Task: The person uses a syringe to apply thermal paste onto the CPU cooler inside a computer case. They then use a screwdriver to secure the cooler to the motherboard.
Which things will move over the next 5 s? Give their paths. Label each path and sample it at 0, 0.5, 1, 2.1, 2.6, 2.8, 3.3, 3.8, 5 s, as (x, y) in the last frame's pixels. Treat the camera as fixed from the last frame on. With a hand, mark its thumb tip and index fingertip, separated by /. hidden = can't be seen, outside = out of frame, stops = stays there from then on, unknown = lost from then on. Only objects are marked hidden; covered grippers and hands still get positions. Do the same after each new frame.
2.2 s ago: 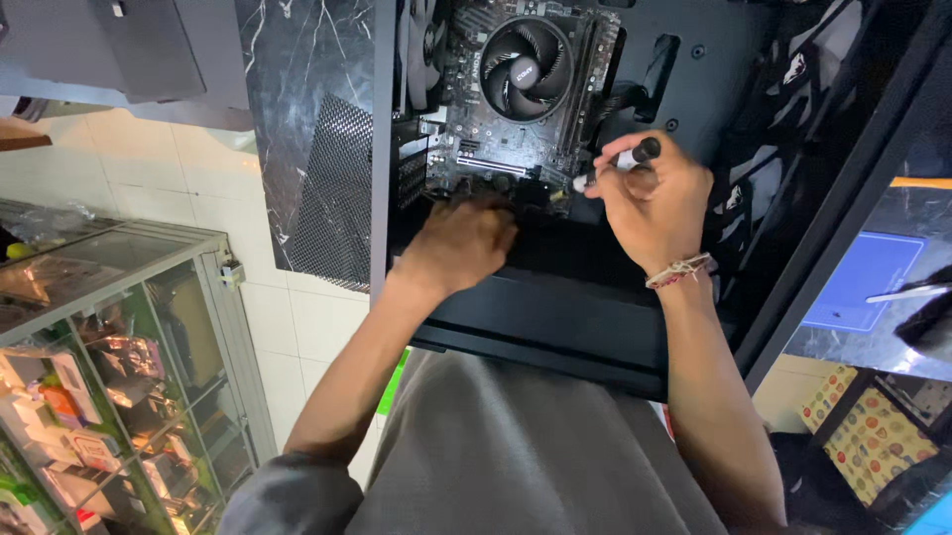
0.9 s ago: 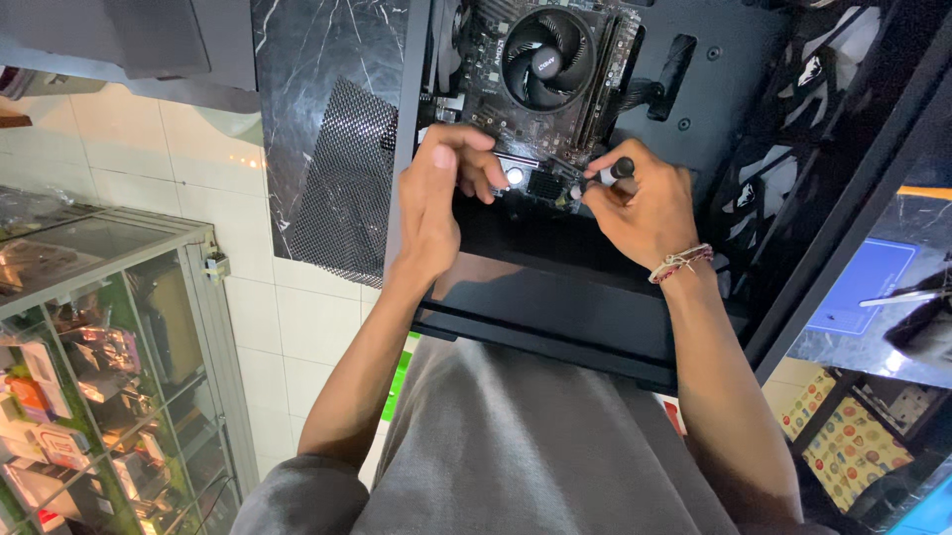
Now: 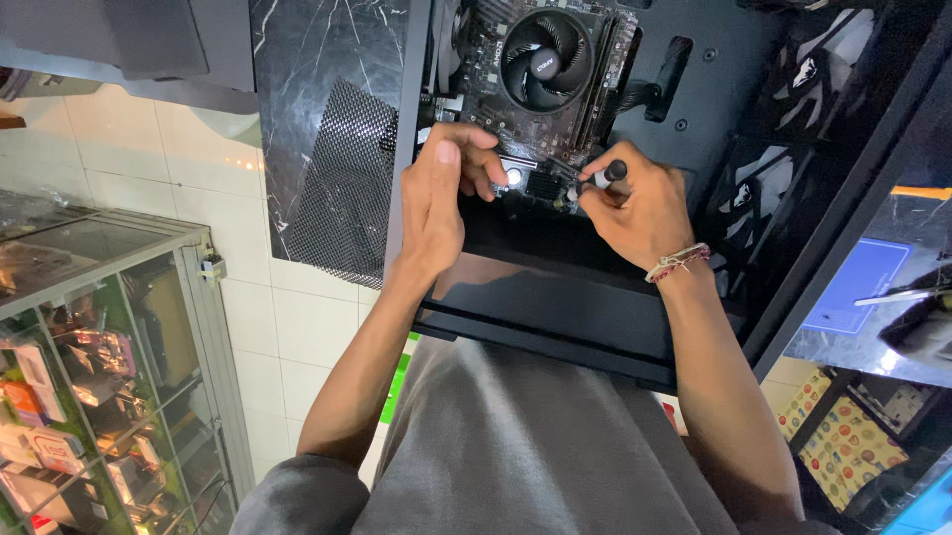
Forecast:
black and white screwdriver: (598, 180) (596, 181) (597, 181) (584, 197) (576, 208) (558, 213) (564, 232) (563, 225) (594, 178)
left hand: (440, 147)/(494, 148) (439, 147)/(493, 148) (441, 147)/(495, 149) (442, 147)/(495, 151) (478, 157)/(508, 148) (544, 220)/(577, 193) (559, 228)/(574, 220) (570, 244)/(575, 207) (445, 128)/(480, 125)
right hand: (598, 190)/(590, 179) (596, 191)/(584, 181) (594, 190)/(585, 180) (577, 199)/(567, 193) (571, 208)/(552, 206) (558, 212)/(532, 197) (552, 224)/(566, 217) (559, 225)/(563, 215) (590, 188)/(577, 178)

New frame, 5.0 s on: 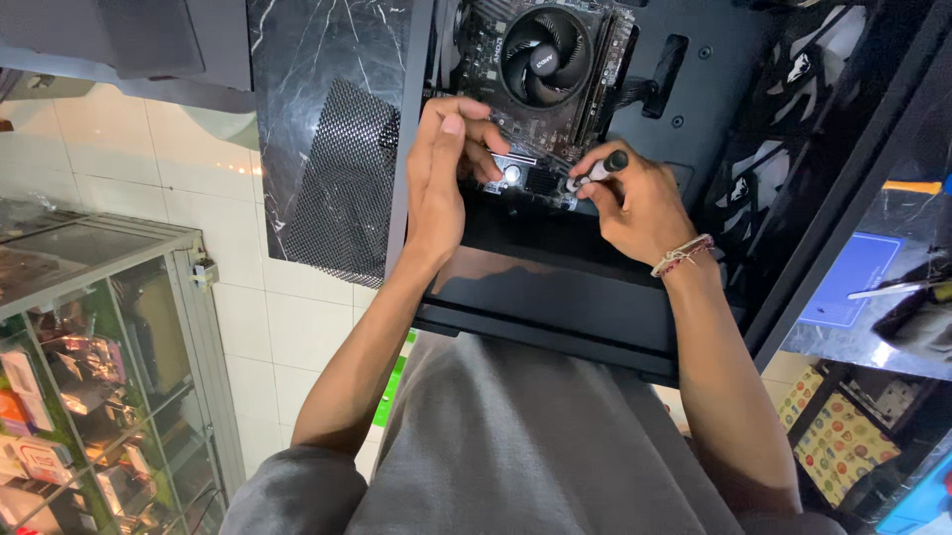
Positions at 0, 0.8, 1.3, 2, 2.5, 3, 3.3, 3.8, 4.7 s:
black and white screwdriver: (595, 172) (608, 182) (601, 185) (596, 200) (569, 200) (590, 195) (575, 177) (591, 192) (602, 205)
left hand: (450, 119)/(483, 117) (459, 115)/(493, 119) (457, 114)/(493, 121) (470, 119)/(502, 122) (548, 208)/(568, 185) (599, 207)/(579, 177) (576, 166)/(574, 153) (581, 197)/(607, 185) (537, 106)/(538, 76)
right hand: (590, 183)/(578, 172) (588, 195)/(599, 185) (594, 194)/(596, 187) (583, 213)/(571, 213) (552, 213)/(560, 182) (572, 191)/(583, 198) (568, 184)/(578, 188) (576, 197)/(580, 195) (584, 212)/(575, 205)

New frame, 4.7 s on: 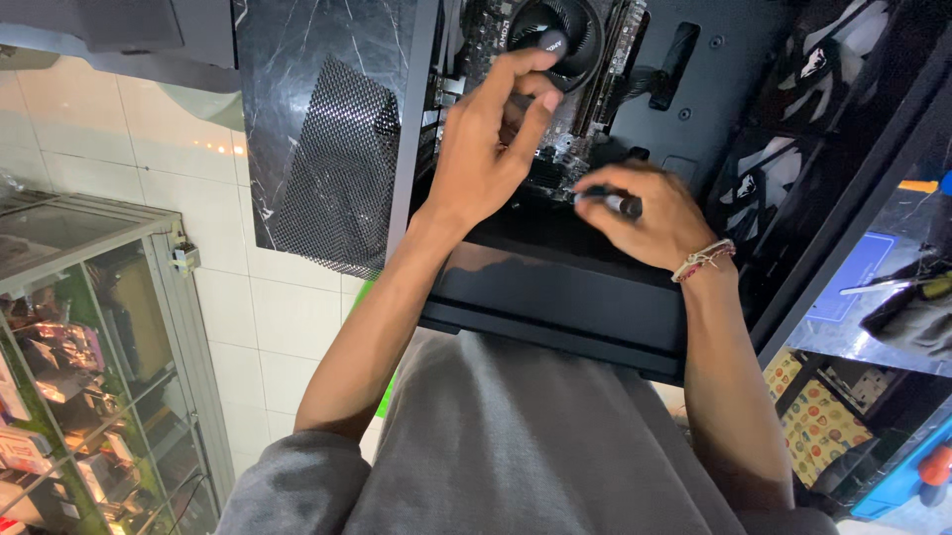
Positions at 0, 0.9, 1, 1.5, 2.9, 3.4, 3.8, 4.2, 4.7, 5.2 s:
black and white screwdriver: (607, 201) (600, 200) (599, 198) (592, 189) (577, 195) (594, 193) (579, 193) (582, 194) (583, 191) (572, 193)
left hand: (549, 98)/(551, 65) (559, 104)/(564, 70) (560, 104)/(564, 71) (563, 105)/(567, 73) (562, 110)/(569, 76) stops
right hand: (589, 207)/(579, 199) (596, 199)/(609, 211) (595, 200)/(606, 205) (582, 192)/(589, 192) (573, 200)/(602, 208) (589, 204)/(589, 192) (578, 195)/(609, 202) (605, 210)/(589, 199) (583, 194)/(609, 194) (575, 196)/(599, 190)

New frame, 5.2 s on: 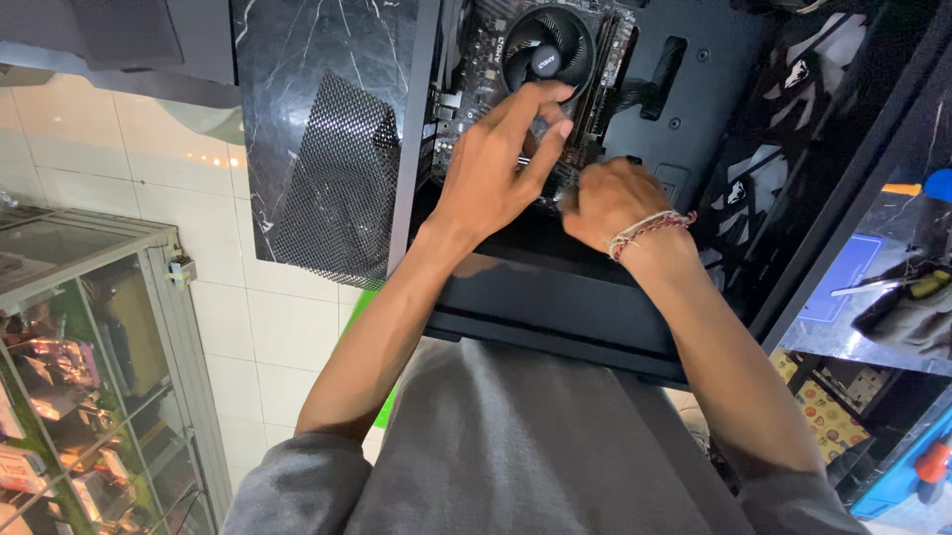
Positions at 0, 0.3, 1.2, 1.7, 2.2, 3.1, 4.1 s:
black and white screwdriver: (568, 201) (569, 200) (604, 196) (597, 206) (589, 190) (590, 189) (628, 150)
left hand: (560, 126)/(566, 92) (559, 127)/(565, 93) (556, 122)/(560, 90) (469, 87)/(516, 78) (470, 83)/(518, 91) (553, 190)/(544, 163) (565, 154)/(565, 116)
right hand: (571, 204)/(594, 197) (595, 218)/(580, 201) (615, 210)/(611, 198) (601, 207)/(605, 214) (588, 190)/(601, 197) (593, 196)/(599, 190) (640, 164)/(635, 150)

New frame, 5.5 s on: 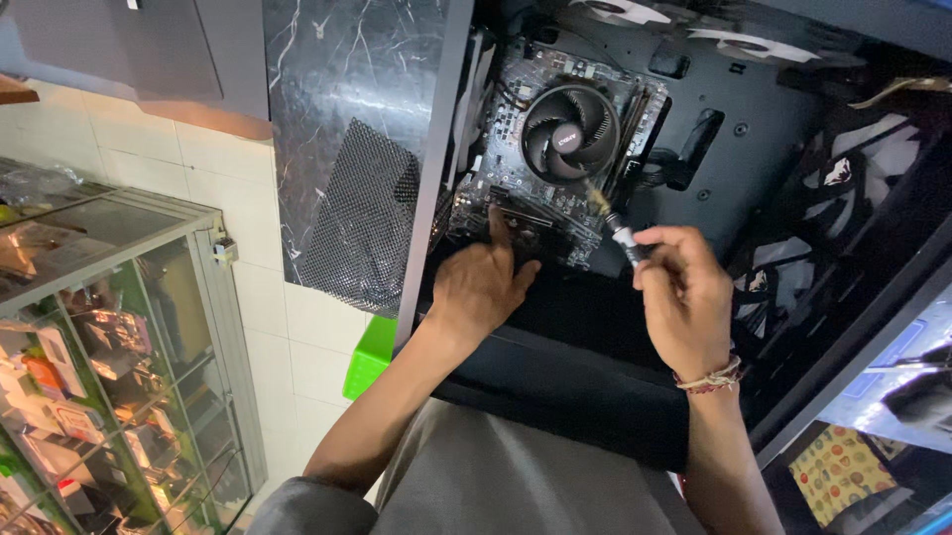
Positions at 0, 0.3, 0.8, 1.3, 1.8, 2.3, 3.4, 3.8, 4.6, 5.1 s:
black and white screwdriver: (625, 239) (603, 250) (621, 140) (562, 46) (536, 24) (543, 12) (528, 23) (516, 21) (518, 35) (502, 44)
left hand: (535, 269)/(493, 208) (540, 243)/(491, 162) (565, 204)/(539, 133) (557, 182)/(526, 115) (559, 183)/(527, 111) (591, 196)/(578, 186) (585, 195)/(571, 185) (586, 194)/(572, 183) (577, 195)/(566, 188) (568, 187)/(560, 189)
right hand: (647, 267)/(635, 243) (626, 273)/(612, 248) (618, 169)/(610, 134) (548, 54)/(549, 40) (520, 47)/(526, 18) (531, 24)/(540, 3) (524, 39)/(523, 25) (516, 42)/(524, 30) (512, 49)/outside (503, 49)/(498, 32)

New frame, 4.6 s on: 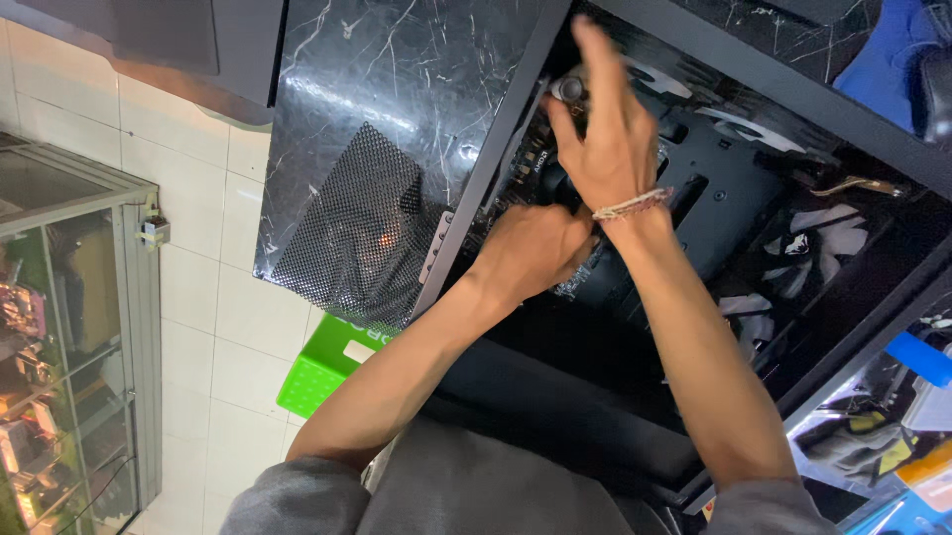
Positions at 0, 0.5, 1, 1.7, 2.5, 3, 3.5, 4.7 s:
black and white screwdriver: (567, 89) (553, 94) (551, 92) (572, 73) (616, 107) (704, 359) (764, 471) outside
left hand: (582, 237)/(572, 228) (575, 227)/(565, 228) (567, 226)/(559, 226) (574, 226)/(556, 228) (580, 214)/(568, 197) (706, 336)/(739, 273) (795, 467)/(811, 424) (859, 516)/(869, 509)
right hand: (555, 98)/(581, 46) (548, 97)/(556, 84) (552, 97)/(560, 83) (558, 82)/(576, 58) (622, 84)/(666, 120) (726, 393)/(680, 391) (740, 498)/(713, 471) outside

